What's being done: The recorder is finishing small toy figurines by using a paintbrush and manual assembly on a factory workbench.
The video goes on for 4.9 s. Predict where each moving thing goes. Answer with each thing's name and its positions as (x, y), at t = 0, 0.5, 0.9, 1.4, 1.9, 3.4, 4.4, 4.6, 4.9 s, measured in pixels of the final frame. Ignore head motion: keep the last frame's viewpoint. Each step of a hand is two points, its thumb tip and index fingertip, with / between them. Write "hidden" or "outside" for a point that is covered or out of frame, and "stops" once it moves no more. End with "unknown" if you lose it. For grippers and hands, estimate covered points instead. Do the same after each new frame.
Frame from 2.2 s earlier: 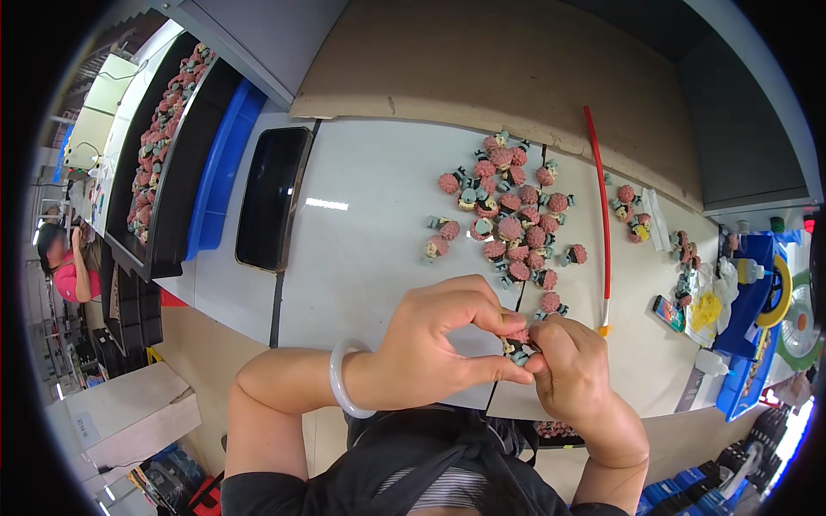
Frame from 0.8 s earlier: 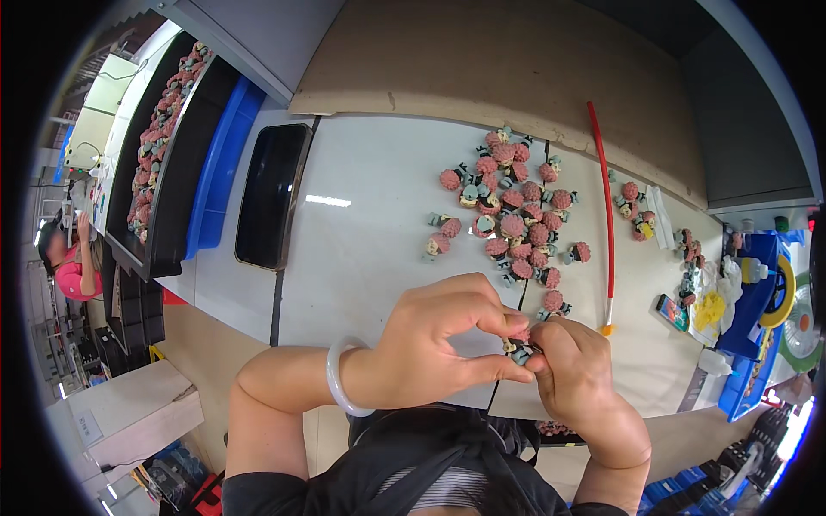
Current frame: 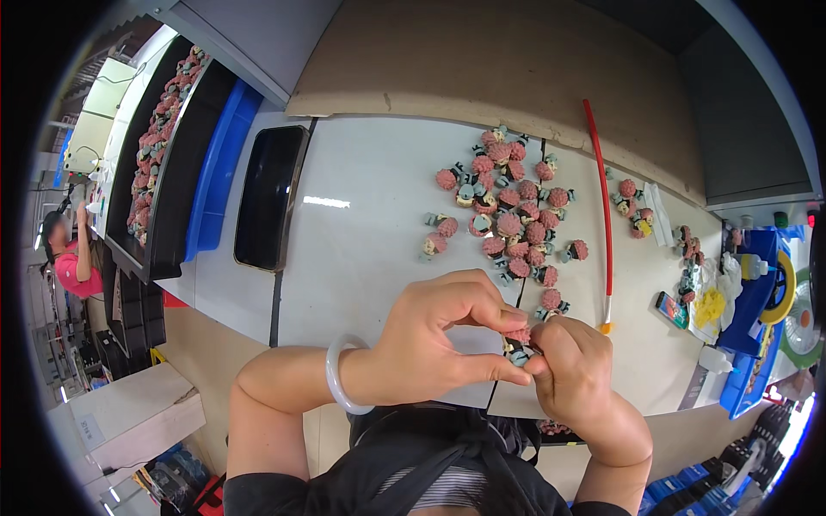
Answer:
small pink-haired toy figurine: (518, 346) (518, 344) (517, 345) (517, 341) (519, 347) (519, 321) (524, 349) stops
long red paintbrush: (607, 214) (607, 214) (607, 214) (607, 214) (607, 214) (667, 207) (588, 198) stops
thin black craft knife: (534, 350) (535, 348) (533, 350) (537, 345) (539, 351) (651, 284) (543, 354) stops
left hand: (513, 378)/(514, 329) (507, 373)/(511, 327) (508, 378)/(513, 327) (514, 370)/(515, 323) (514, 381)/(516, 329) (516, 355)/(513, 307) (516, 386)/(518, 331) (517, 388)/(518, 334) (517, 391)/(517, 338)
right hand: (505, 360)/(536, 344) (507, 359)/(539, 342) (506, 363)/(536, 346) (506, 359)/(535, 342) (505, 364)/(541, 344) (645, 278)/(650, 272) (512, 366)/(544, 346) stops

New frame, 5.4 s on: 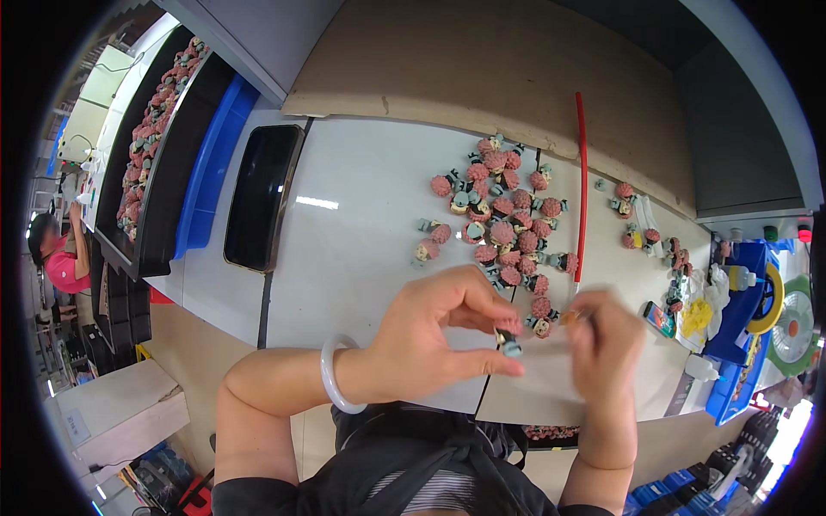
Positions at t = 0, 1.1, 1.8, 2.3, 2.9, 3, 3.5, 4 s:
small pink-haired toy figurine: (508, 338) (515, 318) (519, 347) (507, 346) stops
long red paintbrush: (585, 209) (671, 226) (601, 215) stops
thin black craft knife: (583, 320) (629, 293) (594, 320) (561, 351) (542, 350) stops
left hand: (511, 380)/(506, 326) (516, 352)/(523, 305) (509, 381)/(542, 317) (504, 344)/(527, 318) (512, 365)/(537, 327) (511, 365)/(535, 327) (504, 362)/(526, 331) (506, 359)/(527, 328)
right hand: (563, 308)/(574, 308) (623, 288)/(632, 290) (574, 320)/(582, 312) (519, 359)/(548, 343) (523, 354)/(551, 348) (523, 353)/(549, 349) stops

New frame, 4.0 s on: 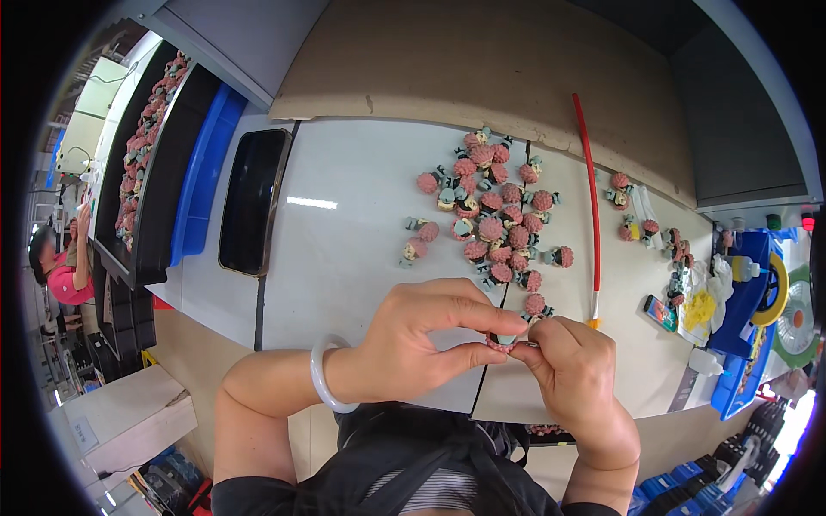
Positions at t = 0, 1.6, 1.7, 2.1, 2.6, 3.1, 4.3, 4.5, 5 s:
long red paintbrush: (594, 209) (594, 209) (594, 209) (594, 209) (594, 209) (594, 209) (594, 209) (594, 209) (649, 419)
thin black craft knife: (529, 344) (530, 343) (529, 343) (528, 347) (527, 348) (533, 354) (542, 362) (627, 286) (592, 371)
left hand: (495, 359)/(515, 327) (499, 369)/(523, 318) (500, 369)/(523, 317) (499, 374)/(521, 321) (497, 375)/(523, 324) (499, 378)/(520, 333) (493, 378)/(517, 333) (497, 364)/(513, 316) (499, 360)/(499, 325)
right hand: (515, 345)/(538, 343) (500, 354)/(536, 343) (500, 354)/(535, 343) (500, 360)/(537, 349) (501, 361)/(537, 349) (499, 367)/(540, 352) (510, 370)/(555, 343) (587, 288)/(611, 281) (599, 363)/(623, 362)

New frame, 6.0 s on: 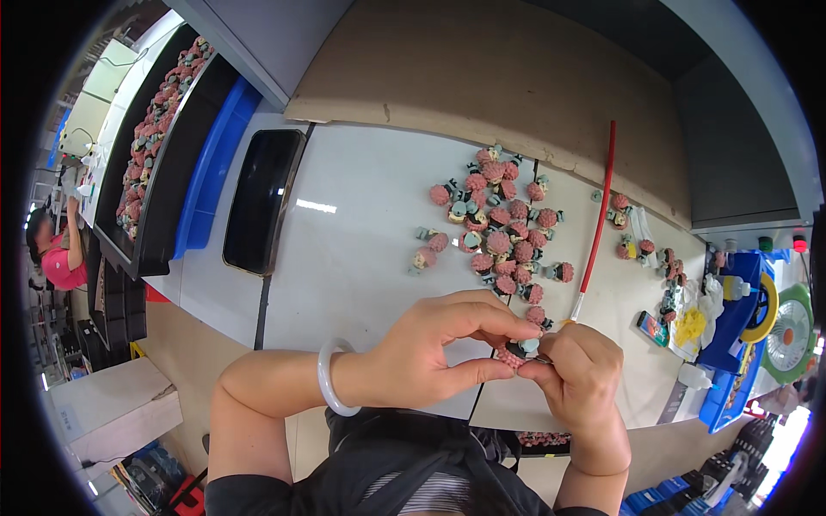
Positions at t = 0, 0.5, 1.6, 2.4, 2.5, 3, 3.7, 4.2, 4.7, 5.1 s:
long red paintbrush: (601, 224) (601, 224) (601, 224) (601, 224) (601, 224) (601, 224) (601, 224) (601, 224) (604, 231) (653, 417)
thin black craft knife: (545, 360) (537, 362) (532, 363) (542, 371) (541, 369) (538, 370) (533, 365) (529, 366) (609, 277) (589, 377)
left hand: (500, 375)/(531, 333) (502, 382)/(532, 336) (501, 381)/(528, 339) (500, 385)/(527, 344) (499, 383)/(526, 342) (498, 381)/(523, 343) (508, 388)/(525, 337) (504, 394)/(524, 341) (505, 367)/(517, 321) (501, 357)/(500, 331)
right hand: (510, 370)/(544, 354) (504, 374)/(544, 357) (508, 370)/(540, 361) (503, 382)/(548, 360) (502, 383)/(547, 357) (504, 376)/(548, 368) (500, 374)/(538, 361) (498, 380)/(535, 360) (593, 275)/(609, 273) (583, 364)/(605, 367)

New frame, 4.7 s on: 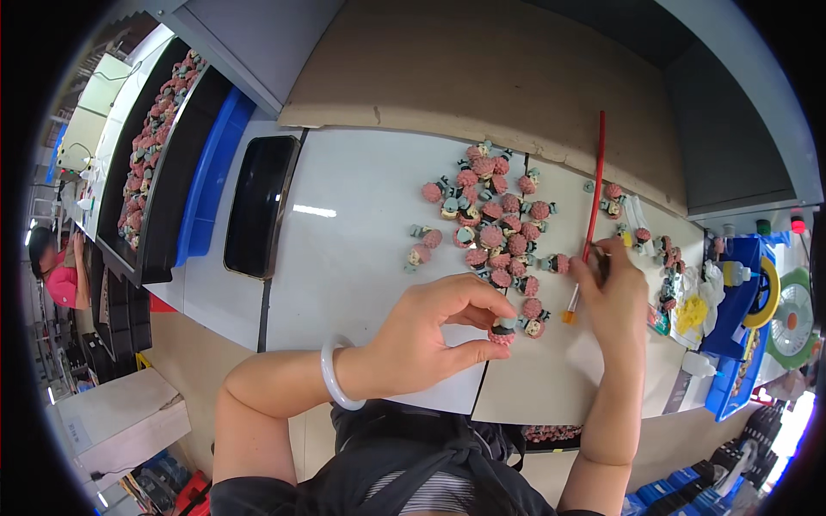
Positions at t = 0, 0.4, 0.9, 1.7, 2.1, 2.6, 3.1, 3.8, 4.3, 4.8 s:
small pink-haired toy figurine: (502, 332) (498, 334) (499, 329) (480, 327) (486, 335) (507, 351) (502, 384) hidden hidden hidden
long red paintbrush: (592, 221) (645, 401) (645, 225) (574, 233) stops
thin black craft knife: (601, 266) (581, 365) (609, 288) (749, 347) (723, 386) (674, 410) (559, 369) (770, 405) (753, 376) (588, 327)
small piece of yellow tape: hidden hidden hidden hidden (738, 342) (667, 384) hidden hidden hidden hidden
left hand: (498, 359)/(507, 313) (494, 349)/(491, 324) (496, 354)/(492, 333) (476, 344)/(473, 306) (481, 352)/(477, 311) (495, 363)/(510, 332) (489, 396)/(514, 379) (455, 312)/(464, 259) (425, 231)/(425, 218) (441, 252)/(444, 227)
right hand: (585, 265)/(601, 262) (574, 352)/(596, 354) (600, 291)/(613, 284) (743, 338)/(744, 341) (734, 356)/(738, 347) (653, 390)/(686, 369) (499, 390)/(532, 348) (784, 378)/(782, 375) (774, 337)/(787, 313) (538, 324)/(546, 288)

